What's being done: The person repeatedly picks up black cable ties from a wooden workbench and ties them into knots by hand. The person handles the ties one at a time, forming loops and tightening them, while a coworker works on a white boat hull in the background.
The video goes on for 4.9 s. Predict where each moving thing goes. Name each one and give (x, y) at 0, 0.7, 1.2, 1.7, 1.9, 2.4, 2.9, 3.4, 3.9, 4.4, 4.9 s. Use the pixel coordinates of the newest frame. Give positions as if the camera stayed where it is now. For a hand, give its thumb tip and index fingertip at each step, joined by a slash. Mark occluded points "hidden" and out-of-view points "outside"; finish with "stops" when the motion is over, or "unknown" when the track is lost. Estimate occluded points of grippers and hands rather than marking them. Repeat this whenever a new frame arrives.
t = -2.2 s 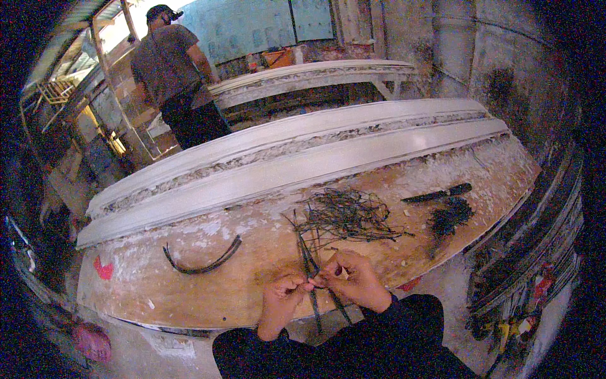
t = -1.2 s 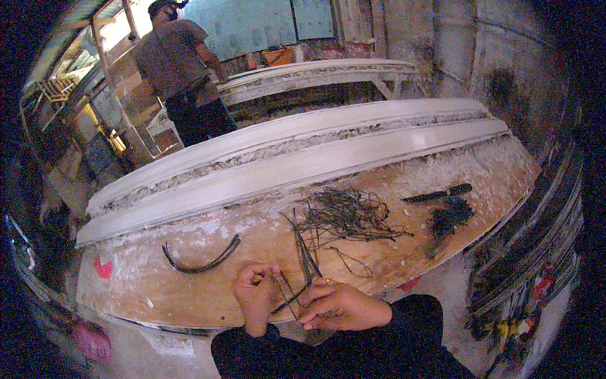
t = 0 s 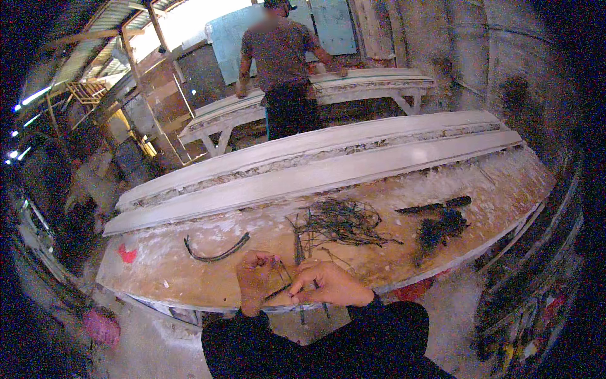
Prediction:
thin black tie loop: (287, 279) (292, 260) (282, 275) (317, 272) (310, 267) (281, 282) (314, 277) (288, 267) (286, 269) (258, 277) (329, 255)
left hand: (275, 258)/(272, 259) (277, 272)/(271, 274) (273, 265)/(270, 266) (310, 306)/(303, 301) (299, 288)/(286, 288) (273, 267)/(271, 266) (309, 311)/(306, 309) (272, 270)/(272, 265) (265, 272)/(263, 272) (243, 262)/(239, 262) (269, 265)/(271, 262)
right hand: (295, 303)/(293, 296) (314, 257)/(308, 248) (295, 298)/(291, 291) (324, 254)/(319, 247) (321, 255)/(318, 249) (299, 309)/(295, 303) (321, 258)/(320, 251) (311, 273)/(314, 268) (309, 264)/(315, 266) (279, 299)/(275, 296) (338, 260)/(340, 259)

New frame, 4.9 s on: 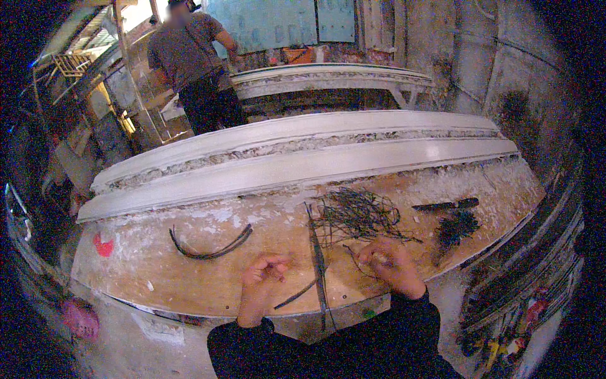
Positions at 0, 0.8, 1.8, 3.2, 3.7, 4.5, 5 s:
black tie strip: hidden hidden (317, 278) (386, 254) (327, 260) (315, 257) (319, 251)
left hand: (284, 266)/(285, 262) (327, 291)/(324, 274) (305, 276)/(306, 261) (273, 275)/(272, 266) (308, 278)/(307, 271) (311, 280)/(309, 271) (316, 284)/(312, 268)
right hand: (366, 259)/(366, 258) (328, 305)/(324, 291) (335, 286)/(323, 279) (403, 270)/(397, 268) (319, 281)/(318, 285) (315, 277)/(320, 273) (318, 278)/(322, 269)

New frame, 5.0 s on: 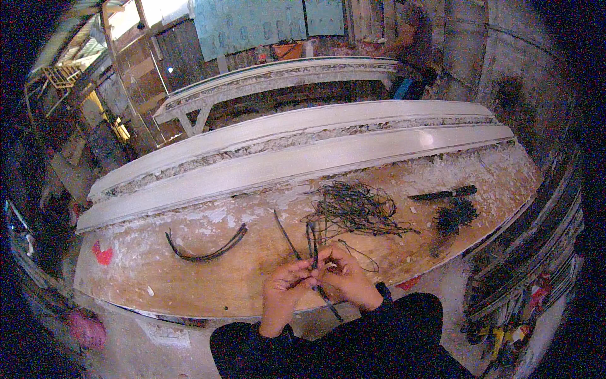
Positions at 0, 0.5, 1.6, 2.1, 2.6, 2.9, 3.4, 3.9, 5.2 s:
black tie strip: (313, 248) (343, 255) (286, 253) (269, 263) (303, 255) (314, 260) (319, 258) (313, 261) (306, 264)
left hand: (313, 281)/(308, 265) (329, 294)/(327, 276) (297, 273)/(300, 263) (291, 273)/(290, 270) (299, 279)/(294, 262) (301, 283)/(292, 260) (299, 276)/(285, 260) (306, 280)/(285, 266) (300, 275)/(288, 264)
right hand: (315, 275)/(318, 266) (358, 256)/(353, 225) (312, 291)/(305, 284) (311, 277)/(309, 277) (318, 289)/(316, 289) (319, 290)/(313, 289) (317, 284)/(308, 280) (311, 272)/(313, 268) (307, 282)/(310, 279)

